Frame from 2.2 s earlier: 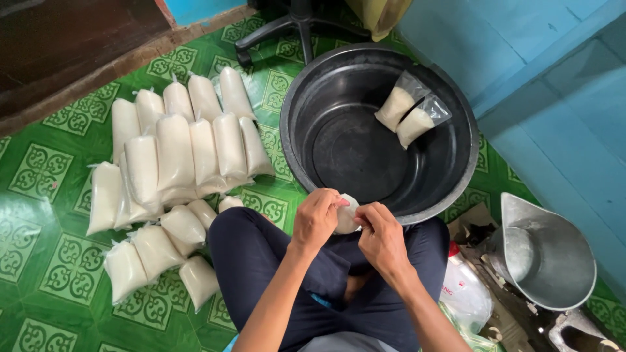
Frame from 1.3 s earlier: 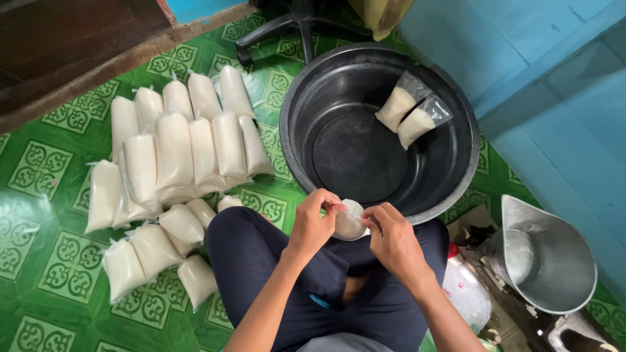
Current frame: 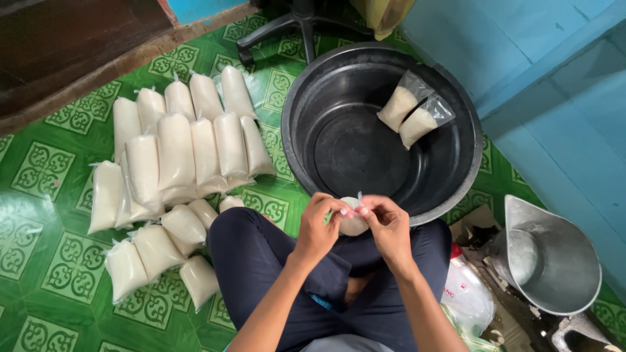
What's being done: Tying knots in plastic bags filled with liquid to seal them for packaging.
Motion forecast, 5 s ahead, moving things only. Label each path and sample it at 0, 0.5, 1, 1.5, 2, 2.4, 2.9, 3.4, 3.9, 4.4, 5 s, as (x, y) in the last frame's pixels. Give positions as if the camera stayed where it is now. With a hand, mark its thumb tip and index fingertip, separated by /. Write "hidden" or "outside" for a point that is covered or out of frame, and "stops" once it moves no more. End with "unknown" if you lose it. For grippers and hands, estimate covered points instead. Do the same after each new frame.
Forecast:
left hand: (349, 207)/(346, 213) (343, 201)/(342, 215) (343, 203)/(341, 211) (357, 214)/(349, 212) (354, 210)/(352, 214) (353, 209)/(340, 202) (354, 216)/(340, 196) (354, 217)/(354, 203) (356, 212)/(361, 209) (358, 216)/(354, 212) (341, 207)/(341, 214)
right hand: (355, 209)/(358, 200) (366, 203)/(364, 213) (360, 201)/(359, 203) (351, 201)/(351, 206) (360, 202)/(352, 211) (354, 206)/(351, 208) (362, 208)/(358, 212) (363, 219)/(365, 219) (361, 217)/(360, 217) (360, 213)/(365, 216) (367, 212)/(369, 218)

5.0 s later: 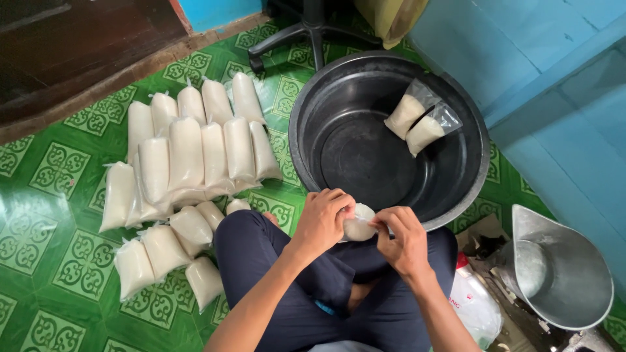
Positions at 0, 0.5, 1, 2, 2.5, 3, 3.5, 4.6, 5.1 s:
knotted plastic bag of white contents: (359, 223) (362, 222) (363, 222) (361, 225) (354, 223) (356, 205) (426, 158) (256, 209) (209, 271)
left hand: (347, 211)/(348, 217) (363, 222)/(359, 208) (361, 215)/(354, 221) (359, 209)/(353, 219) (370, 233)/(353, 196) (382, 221)/(354, 187) (422, 253)/(366, 173) (220, 265)/(246, 219) (225, 281)/(235, 277)
right hand: (374, 216)/(375, 222) (377, 218)/(379, 222) (369, 221)/(374, 225) (365, 226)/(365, 230) (368, 224)/(370, 230) (392, 218)/(365, 239) (449, 156)/(419, 126) (269, 231)/(287, 185) (216, 275)/(201, 278)

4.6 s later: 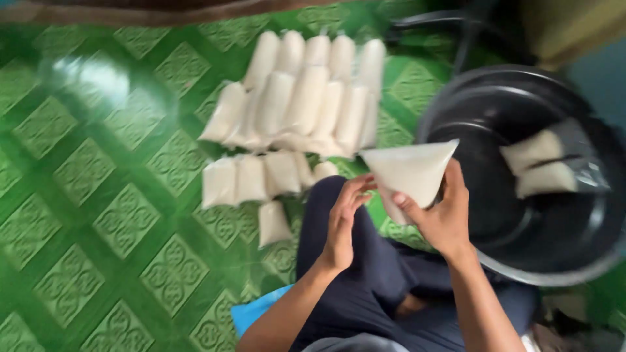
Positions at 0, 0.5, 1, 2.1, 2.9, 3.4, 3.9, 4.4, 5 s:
knotted plastic bag of white contents: (409, 176) (301, 208) (254, 235) (252, 211) stops
open clear plastic bag of white contents: (554, 178) (554, 178) (554, 178) (554, 178) (554, 178) (541, 172) (536, 182) (529, 186) (471, 217)
left hand: (345, 212)/(370, 180) (300, 224)/(307, 225) (265, 248)/(249, 246) (344, 206)/(346, 200) (346, 212)/(341, 199) (340, 211)/(335, 204) (346, 214)/(343, 202) (372, 208)/(373, 193) (512, 273)/(510, 196)
right hand: (392, 201)/(427, 166) (312, 216)/(297, 212) (339, 211)/(336, 203) (391, 223)/(387, 219) (539, 211)/(559, 197) (576, 181)/(614, 169) (581, 188)/(572, 186) (604, 192)/(597, 187) (581, 232)/(573, 218)

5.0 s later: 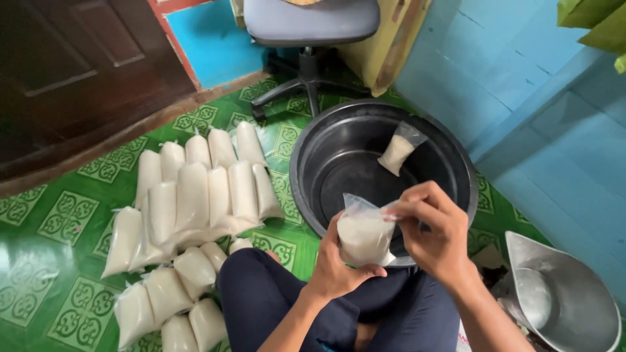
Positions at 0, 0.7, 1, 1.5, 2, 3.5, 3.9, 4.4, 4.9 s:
open clear plastic bag of white contents: (366, 233) (368, 218) (386, 227) (389, 232) (391, 256) (387, 259) (370, 239) (385, 249) (382, 254)
left hand: (388, 272)/(357, 212) (389, 257)/(364, 218) (403, 275)/(380, 219) (417, 263)/(393, 220) (421, 290)/(399, 224) (417, 294)/(381, 226) (398, 263)/(370, 227) (401, 272)/(382, 237) (400, 274)/(380, 238)
right hand: (406, 217)/(389, 213) (398, 258)/(386, 211) (386, 269)/(383, 233) (395, 267)/(386, 235) (409, 259)/(390, 235) (384, 248)/(375, 230) (418, 237)/(409, 216) (384, 283)/(393, 239) (396, 238)/(380, 225)

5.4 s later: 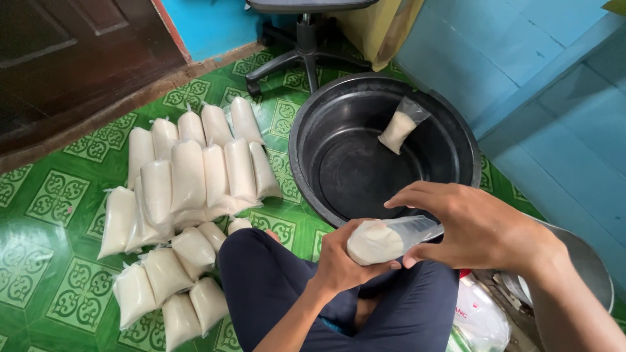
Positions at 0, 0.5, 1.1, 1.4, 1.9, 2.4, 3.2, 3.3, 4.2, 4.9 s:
open clear plastic bag of white contents: (379, 242) (374, 248) (374, 246) (371, 248) (368, 256) (376, 280) (374, 286) (375, 282) (377, 269) (393, 283)
left hand: (397, 263)/(379, 226) (399, 281)/(381, 228) (390, 263)/(386, 232) (385, 266)/(384, 238) (385, 277)/(380, 252) (384, 295)/(379, 260) (384, 303)/(374, 278) (386, 296)/(373, 275) (392, 274)/(377, 261) (401, 298)/(391, 271)
right hand: (417, 259)/(392, 206) (418, 237)/(406, 234) (423, 233)/(407, 226) (419, 257)/(399, 219) (373, 250)/(375, 216) (384, 247)/(385, 241) (377, 260)/(392, 253) (379, 250)/(393, 246) (342, 228)/(381, 234) (382, 215)/(417, 233)

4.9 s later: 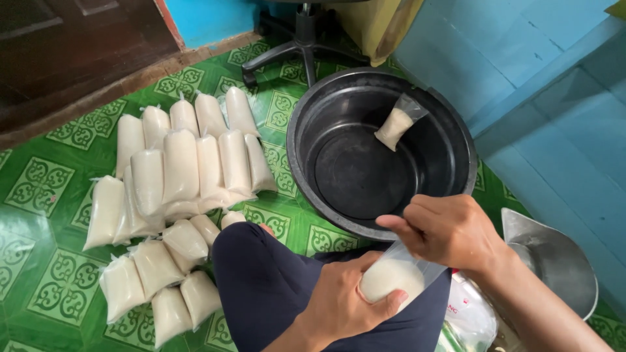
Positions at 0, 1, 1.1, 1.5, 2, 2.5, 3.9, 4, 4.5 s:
open clear plastic bag of white contents: (395, 280) (375, 237) (372, 236) (367, 224) (366, 217) (376, 226) (367, 230) stops
left hand: (403, 295)/(393, 268) (384, 251)/(379, 225) (383, 246)/(376, 210) (363, 212)/(359, 211) (375, 202)/(373, 178) (363, 221)/(359, 204) (359, 212)/(354, 222) (358, 212)/(354, 221) (353, 212)/(351, 221)
right hand: (387, 212)/(422, 231) (395, 225)/(398, 222) (387, 221)/(392, 222) (380, 207)/(383, 212) (380, 205)/(381, 207) (381, 207)/(384, 209) (377, 224)/(382, 216) (378, 224)/(382, 220) (382, 221)/(385, 202)

